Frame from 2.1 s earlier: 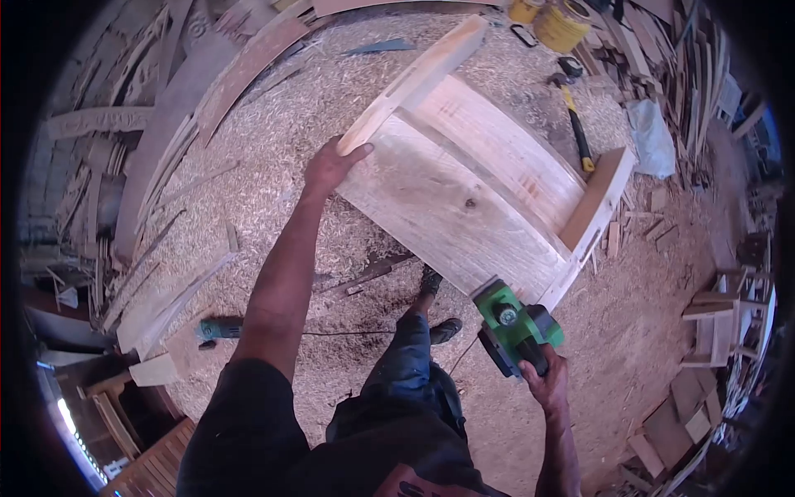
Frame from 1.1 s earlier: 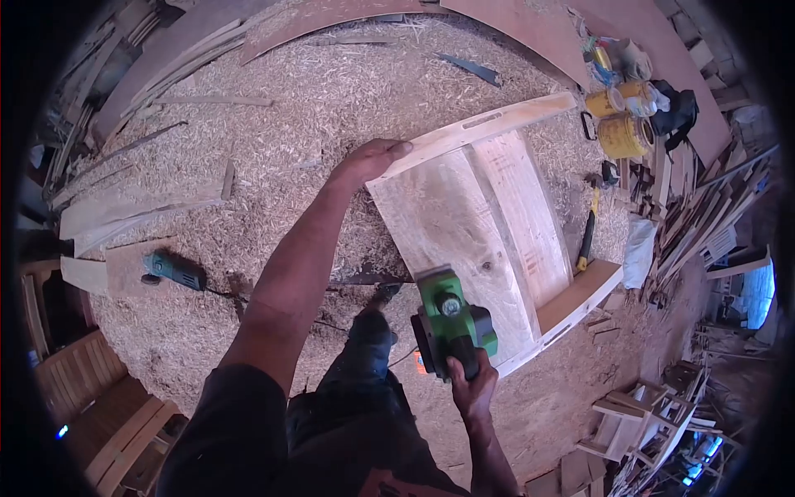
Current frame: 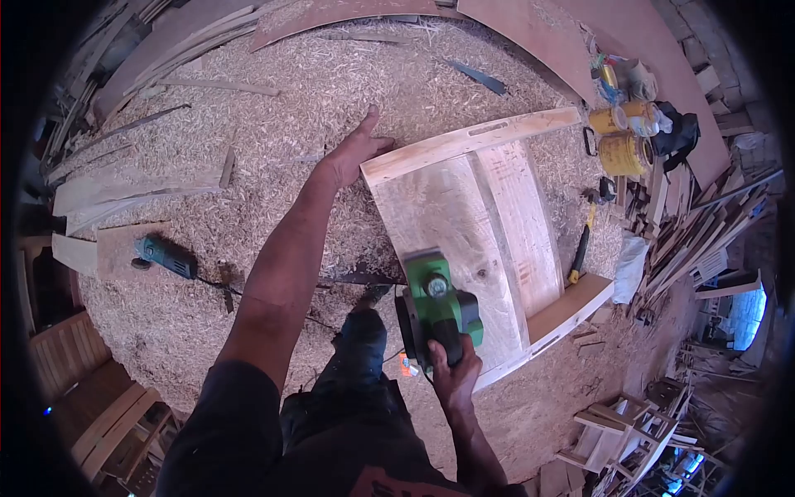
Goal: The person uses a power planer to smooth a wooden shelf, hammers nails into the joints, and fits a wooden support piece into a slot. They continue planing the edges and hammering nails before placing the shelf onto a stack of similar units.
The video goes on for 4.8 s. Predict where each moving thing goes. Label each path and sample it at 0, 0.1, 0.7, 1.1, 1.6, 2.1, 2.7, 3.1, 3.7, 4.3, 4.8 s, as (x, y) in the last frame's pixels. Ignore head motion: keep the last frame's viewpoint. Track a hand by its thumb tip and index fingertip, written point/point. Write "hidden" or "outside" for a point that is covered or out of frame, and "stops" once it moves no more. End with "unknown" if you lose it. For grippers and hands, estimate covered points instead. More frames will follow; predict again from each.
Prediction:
green power planer: (437, 308) (429, 289) (441, 326) (449, 340) (436, 241) (466, 368) (431, 224) (459, 300) (450, 210) (495, 312) (482, 198)
wooden shelf unit: (484, 241) (483, 242) (491, 244) (491, 248) (494, 252) (492, 249) (497, 250) (489, 244) (495, 239) (492, 233) (508, 245)
left hand: (371, 112)/(384, 141) (372, 111)/(384, 138) (379, 110)/(396, 146) (377, 109)/(396, 148) (382, 111)/(404, 149) (410, 151)/(405, 157) (387, 115)/(402, 148) (363, 115)/(388, 138) (379, 119)/(395, 142) (397, 135)/(382, 150) (395, 134)/(381, 149)
right hand: (430, 341)/(445, 340) (422, 320)/(438, 320) (428, 360)/(450, 344) (434, 376)/(456, 366) (395, 252)/(422, 251) (451, 403)/(471, 393) (391, 232)/(418, 238) (447, 328)/(465, 321) (443, 214)/(461, 224) (495, 337)/(501, 336) (482, 196)/(493, 205)

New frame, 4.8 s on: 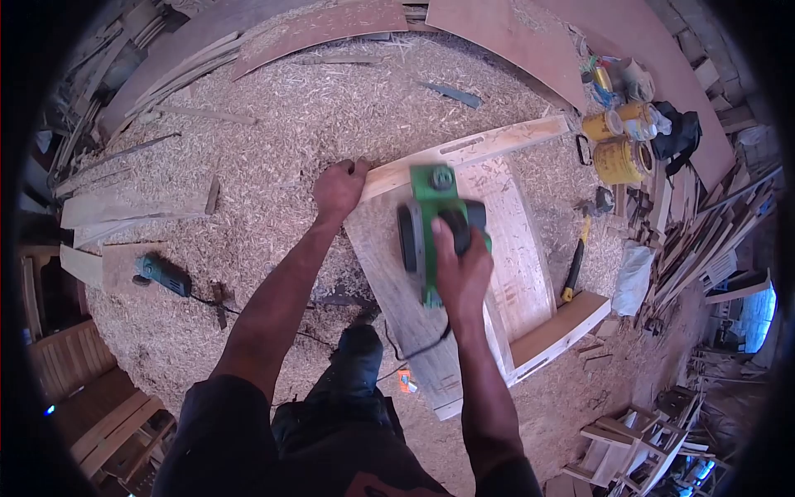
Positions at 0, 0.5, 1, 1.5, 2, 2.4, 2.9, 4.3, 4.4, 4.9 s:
green power planer: (440, 224) (435, 318) (404, 210) (418, 305) (396, 210) (465, 329) (445, 227) (455, 210) (453, 256) (444, 203)
wooden shelf unit: (484, 267) (466, 251) (471, 262) (467, 252) (480, 266) (471, 248) (482, 241) (477, 260) (475, 257) (487, 265)
left hand: (363, 159)/(353, 173) (351, 160)/(352, 167) (347, 157)/(351, 165) (329, 154)/(352, 159) (319, 154)/(348, 157) (329, 158)/(348, 161) (330, 158)/(349, 162) (331, 158)/(350, 164) stops
right hand: (436, 222)/(455, 229) (428, 347)/(441, 343) (393, 205)/(419, 214) (402, 336)/(424, 327) (364, 214)/(399, 217) (458, 358)/(474, 349) (439, 238)/(457, 242) (454, 206)/(469, 215) (448, 274)/(463, 272) (407, 205)/(430, 207)

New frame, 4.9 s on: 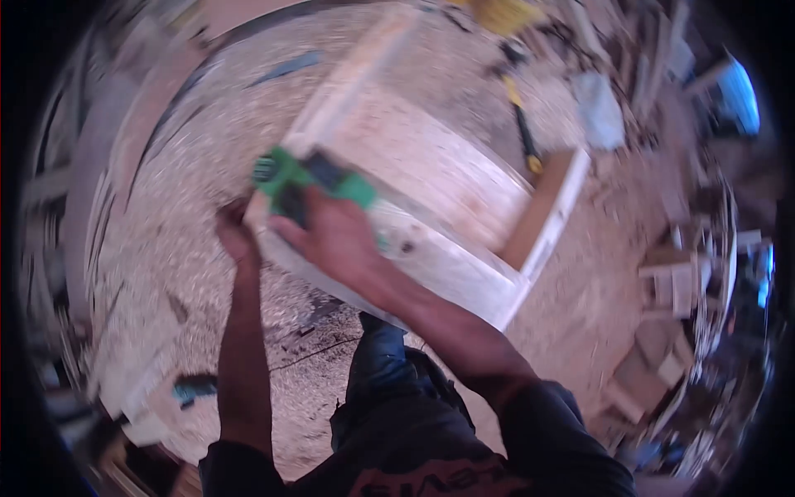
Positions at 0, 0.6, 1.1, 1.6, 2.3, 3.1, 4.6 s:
green power planer: (308, 189) (490, 353) (487, 351) (443, 354) (427, 339) (483, 385) (582, 236)
wooden shelf unit: (416, 199) (463, 245) (464, 248) (468, 252) (462, 246) (473, 254) (471, 227)
left hand: (229, 207)/(240, 198) (275, 180)/(242, 160) (328, 175)/(282, 154) (329, 175)/(283, 152) (328, 173)/(280, 152) (361, 180)/(304, 159) (353, 180)/(305, 159)
right hand: (270, 224)/(305, 199) (471, 393)/(493, 370) (482, 389)/(498, 365) (411, 393)/(431, 369) (393, 381)/(412, 354) (474, 410)/(475, 408) (599, 228)/(579, 243)

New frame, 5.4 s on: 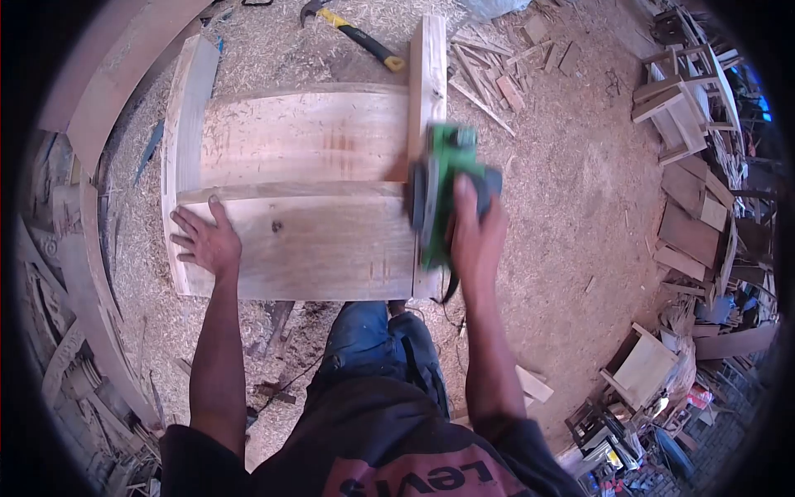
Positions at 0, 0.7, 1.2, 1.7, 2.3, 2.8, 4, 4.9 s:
green power planer: (450, 191) (437, 304) (443, 220) (433, 56) (442, 172) (418, 222) (415, 248) (412, 285)
left hand: (214, 199)/(177, 209) (215, 197)/(176, 208) (215, 199)/(178, 210) (215, 201)/(177, 208) (239, 211)/(193, 230) (244, 217)/(197, 238) (245, 237)/(194, 252) unknown
right hand: (461, 183)/(466, 190) (428, 341)/(439, 337) (443, 245)/(449, 251) (449, 19)/(452, 52) (461, 185)/(468, 171) (441, 252)/(449, 229) (442, 278)/(445, 245) (441, 324)/(439, 288)

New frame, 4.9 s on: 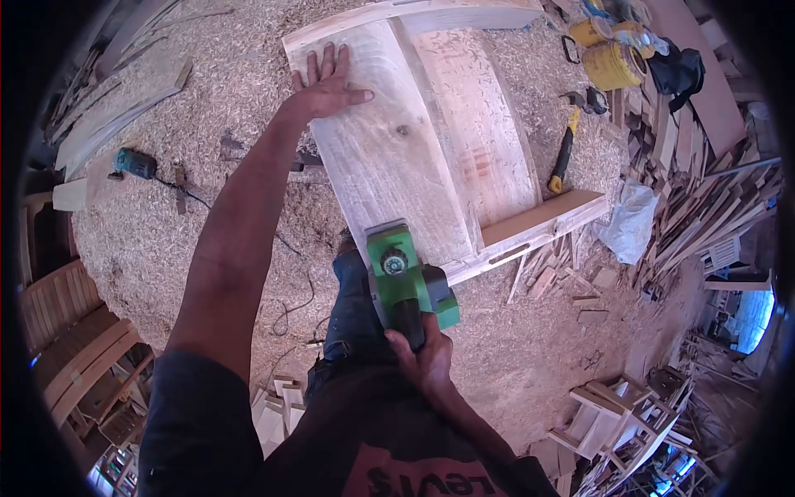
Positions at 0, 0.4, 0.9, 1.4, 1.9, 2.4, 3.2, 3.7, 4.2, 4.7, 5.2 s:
green power planer: (406, 286) (376, 220) (385, 264) (484, 279) (450, 180) (369, 54) (318, 19) (281, 19) (324, 34) (502, 448) (423, 434)
wooden shelf unit: hidden hidden hidden (444, 137) (426, 106) (415, 74) (396, 54) (390, 57) (431, 70) (455, 117) (498, 194)
right hand: (387, 333)/(413, 312) (342, 254)/(380, 244) (349, 311)/(385, 295) (453, 323)/(477, 306) (436, 214)/(455, 211) (374, 101)/(400, 112) (323, 35)/(360, 46) (286, 57)/(319, 68) (298, 28)/(339, 40) (510, 412)/(495, 401) (425, 414)/(415, 412)

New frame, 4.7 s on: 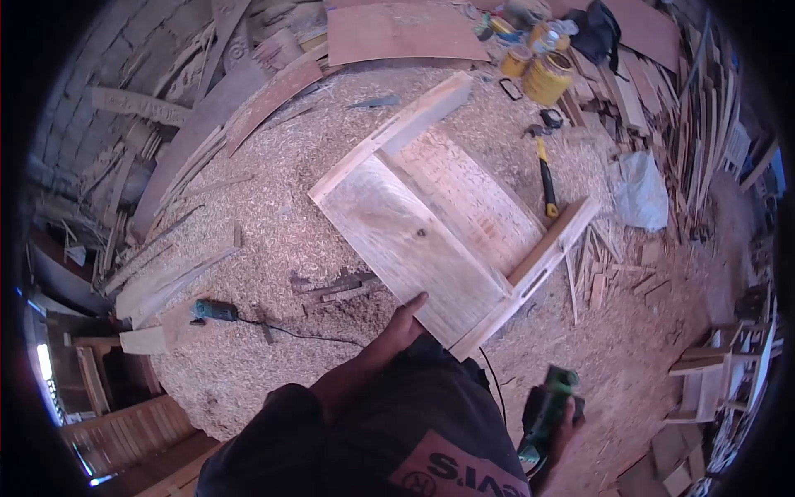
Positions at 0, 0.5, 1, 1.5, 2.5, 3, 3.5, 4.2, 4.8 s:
green power planer: (550, 410) (514, 448) (512, 416) (507, 392) (397, 195) (397, 204) (396, 213) stops
wooden shelf unit: (443, 217) (487, 254) (574, 239) (595, 213) (629, 171) (593, 214) (589, 239) (582, 241) (605, 212)
left hand: (424, 296)/(434, 295) (433, 302)/(437, 296) (582, 272)/(567, 264) (638, 252)/(628, 160) (637, 260)/(656, 209) (576, 265)/(578, 212) (582, 272)/(575, 206) (574, 268)/(575, 208) (549, 69)/(554, 13)
right hand: (573, 397)/(563, 396) (525, 441)/(517, 444) (529, 407)/(527, 412) (514, 387)/(516, 395) (373, 205)/(385, 206) (521, 354)/(515, 340) (583, 304)/(577, 295) (579, 303)/(577, 297) (597, 314)/(578, 303)

